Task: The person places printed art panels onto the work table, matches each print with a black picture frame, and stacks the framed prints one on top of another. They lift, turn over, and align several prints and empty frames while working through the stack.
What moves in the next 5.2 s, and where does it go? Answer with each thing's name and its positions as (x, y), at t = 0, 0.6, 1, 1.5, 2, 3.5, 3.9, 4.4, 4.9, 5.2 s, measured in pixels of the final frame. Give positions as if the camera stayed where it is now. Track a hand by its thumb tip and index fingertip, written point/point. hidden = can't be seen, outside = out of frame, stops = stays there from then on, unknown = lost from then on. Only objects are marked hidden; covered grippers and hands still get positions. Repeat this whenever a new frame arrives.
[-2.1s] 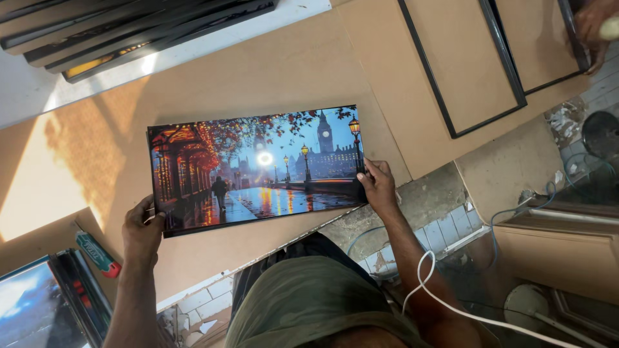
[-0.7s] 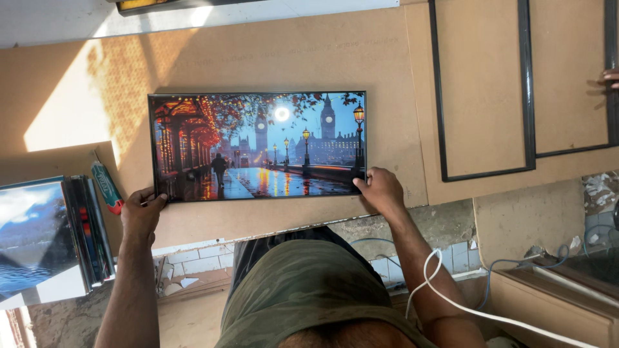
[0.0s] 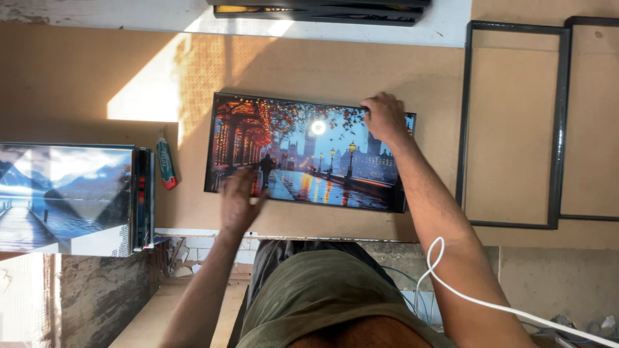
framed London street print: (309, 153) (313, 153) (315, 157) (320, 47) outside outside stops
black rectangular picture frame: (513, 124) (513, 124) (513, 124) (513, 124) (513, 124) (414, 157) (322, 157) (308, 160) stops
mountain lake and pier print: (44, 198) (44, 198) (44, 198) (44, 198) (44, 198) (83, 201) (74, 190) (78, 184) (89, 183) (91, 181)
left hand: (269, 192)/(255, 172) (293, 198)/(273, 170) (220, 184)/(204, 177) (146, 68)/(150, 54) outside (100, 233)/(91, 248) (120, 250)/(101, 248) (120, 251)/(116, 243) (113, 249)/(116, 244) (87, 246)/(84, 234)
right hand: (359, 106)/(358, 97) (333, 145)/(358, 111) (398, 195)/(410, 188) (481, 112)/(485, 98) outside (372, 190)/(376, 181) (304, 209)/(308, 199) (105, 148)/(100, 142) (90, 161)/(105, 154) (64, 187)/(92, 177)

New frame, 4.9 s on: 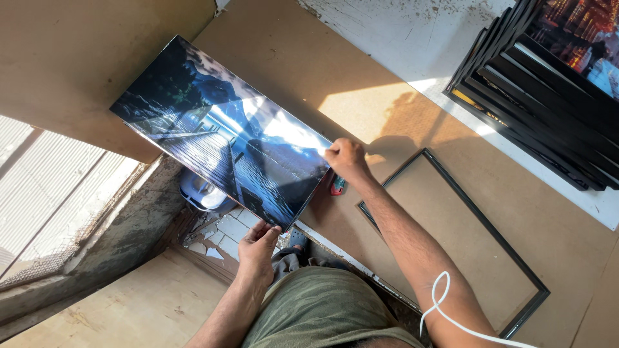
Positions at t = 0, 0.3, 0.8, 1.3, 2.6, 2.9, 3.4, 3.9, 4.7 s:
left hand: (277, 225)/(268, 218) (286, 219)/(273, 202) (479, 318)/(490, 257) outside outside outside outside outside outside
right hand: (318, 151)/(330, 153) (326, 173)/(346, 178) (573, 308)/(495, 311) outside outside outside outside outside outside

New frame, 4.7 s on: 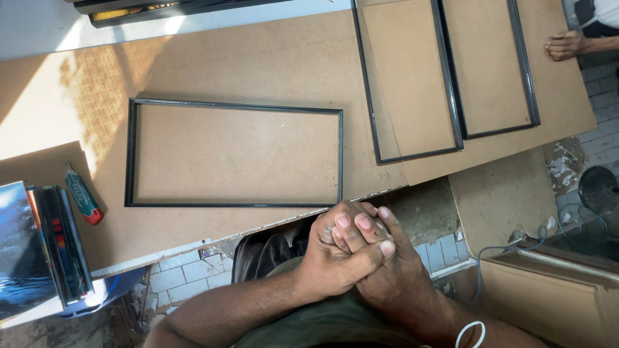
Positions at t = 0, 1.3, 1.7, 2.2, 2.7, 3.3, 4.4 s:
mountain lake and pier print: (17, 253) (17, 253) (17, 253) (17, 253) outside outside (28, 233)
left hand: (384, 247)/(372, 240) (243, 220)/(220, 205) (226, 239)/(205, 227) (150, 259)/(123, 255) outside (9, 198)/outside (27, 207)/(17, 198)
right hand: (345, 254)/(337, 223) (380, 143)/(361, 151) (367, 139)/(353, 148) (356, 142)/(349, 153) (343, 141)/(337, 153) (262, 227)/(241, 203) outside/(206, 334)

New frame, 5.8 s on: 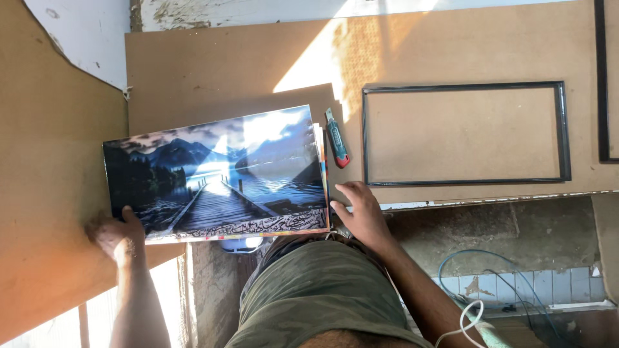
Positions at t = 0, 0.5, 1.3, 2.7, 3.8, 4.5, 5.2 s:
colorful calligraphy print: hidden hidden hidden (375, 72) (388, 57) (376, 61) (365, 57)
left hand: (128, 204)/(105, 207) (140, 227)/(123, 233) (121, 228)/(110, 234) (453, 277)/(476, 203) (476, 264)/(494, 211) (442, 270)/(459, 214) (433, 260)/(434, 219)
right hand: (333, 203)/(338, 185) (327, 197)/(331, 181) (337, 186)/(352, 175) (479, 266)/(513, 233) (504, 246)/(535, 258) (471, 253)/(498, 249) (458, 252)/(478, 262)

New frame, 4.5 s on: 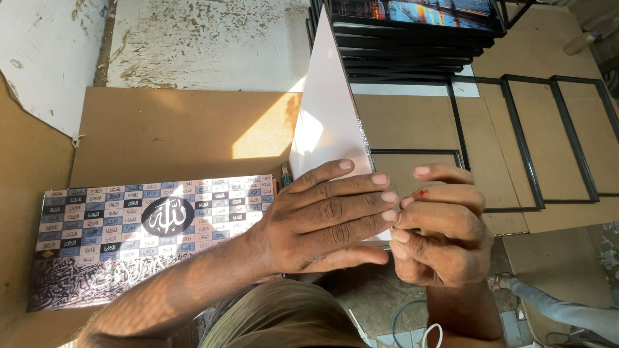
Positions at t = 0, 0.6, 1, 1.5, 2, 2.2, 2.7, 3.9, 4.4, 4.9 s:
black rectangular picture frame: (385, 189) (385, 189) (385, 189) (385, 189) (385, 189) (385, 189) hidden (377, 194) stops
mountain lake and pier print: (358, 121) (351, 118) (389, 150) (469, 131) (408, 124) (398, 178) (420, 208) (366, 198) stops
colorful calligraphy print: (329, 130) (321, 128) (224, 171) (155, 203) (150, 238) (156, 234) (236, 222) stops
left hand: (380, 265)/(384, 221) (372, 254)/(370, 222) (257, 238)/(231, 214) (153, 249)/(144, 241) (122, 277)/(121, 274) (149, 266)/(139, 271) (350, 233)/(344, 215) (309, 212)/(300, 194) (305, 210)/(286, 190) (312, 225)/(303, 205)
right hand: (391, 241)/(406, 238) (384, 239)/(394, 243) (403, 214)/(410, 203) (413, 197)/(420, 197) (424, 197)/(427, 191) (423, 213)/(415, 195) (442, 264)/(441, 237) (457, 210)/(460, 195) (461, 212)/(467, 200) (463, 220)/(470, 219)

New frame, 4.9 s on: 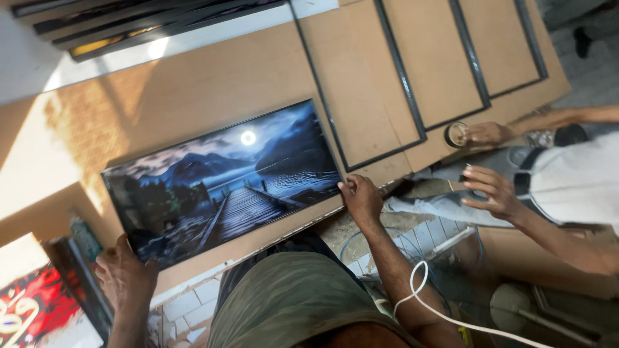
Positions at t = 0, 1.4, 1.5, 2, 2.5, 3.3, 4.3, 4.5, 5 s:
small strip of black tape: hidden (514, 202) (517, 204) (507, 246) (451, 261) (375, 222) (407, 193) (417, 202) (377, 224)
left hand: (156, 257)/(132, 238) (513, 211)/(516, 200) (512, 215)/(516, 200) (497, 251)/(499, 237) (443, 269)/(435, 252) (376, 238)/(336, 168) (397, 204)/(398, 188) (403, 215)/(410, 195) (415, 241)/(422, 206)
right hand: (341, 184)/(350, 177) outside outside outside outside/(552, 165) (390, 219)/(403, 163) (575, 231)/(482, 141) (573, 223)/(476, 143) (537, 233)/(467, 144)

